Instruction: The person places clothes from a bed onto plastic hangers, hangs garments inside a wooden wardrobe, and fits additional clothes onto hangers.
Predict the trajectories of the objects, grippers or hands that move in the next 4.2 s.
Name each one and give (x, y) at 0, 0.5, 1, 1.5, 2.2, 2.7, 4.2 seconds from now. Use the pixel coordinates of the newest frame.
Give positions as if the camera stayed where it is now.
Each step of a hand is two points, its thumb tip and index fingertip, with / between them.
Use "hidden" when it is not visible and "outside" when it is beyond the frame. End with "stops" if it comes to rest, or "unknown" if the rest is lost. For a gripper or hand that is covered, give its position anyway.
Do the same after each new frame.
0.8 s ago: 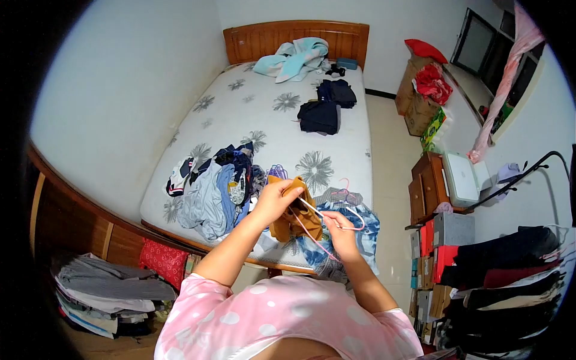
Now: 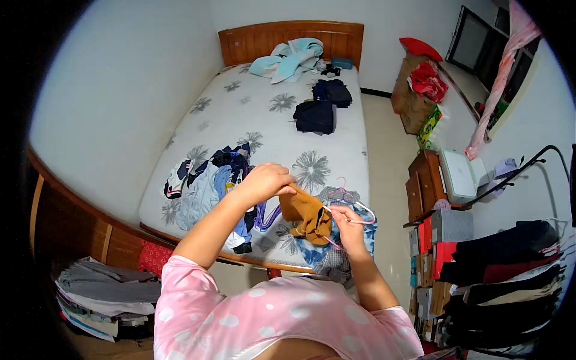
mustard brown shirt: (304, 214) (295, 229) (306, 209) (303, 216) (303, 219) (303, 220) (310, 220)
pink plastic hanger: (331, 220) (340, 202) (315, 184) (317, 186) (313, 195) (299, 195) (300, 193)
left hand: (292, 194)/(290, 182) (332, 219)/(322, 211) (295, 183)/(290, 183) (295, 184)/(292, 186) (292, 192)/(291, 194) (277, 191)/(275, 196) (279, 191)/(276, 195)
right hand: (334, 211)/(329, 207) (332, 197)/(330, 189) (340, 212)/(338, 207) (305, 217)/(308, 207) (335, 215)/(337, 211) (371, 217)/(368, 204) (359, 209)/(358, 203)

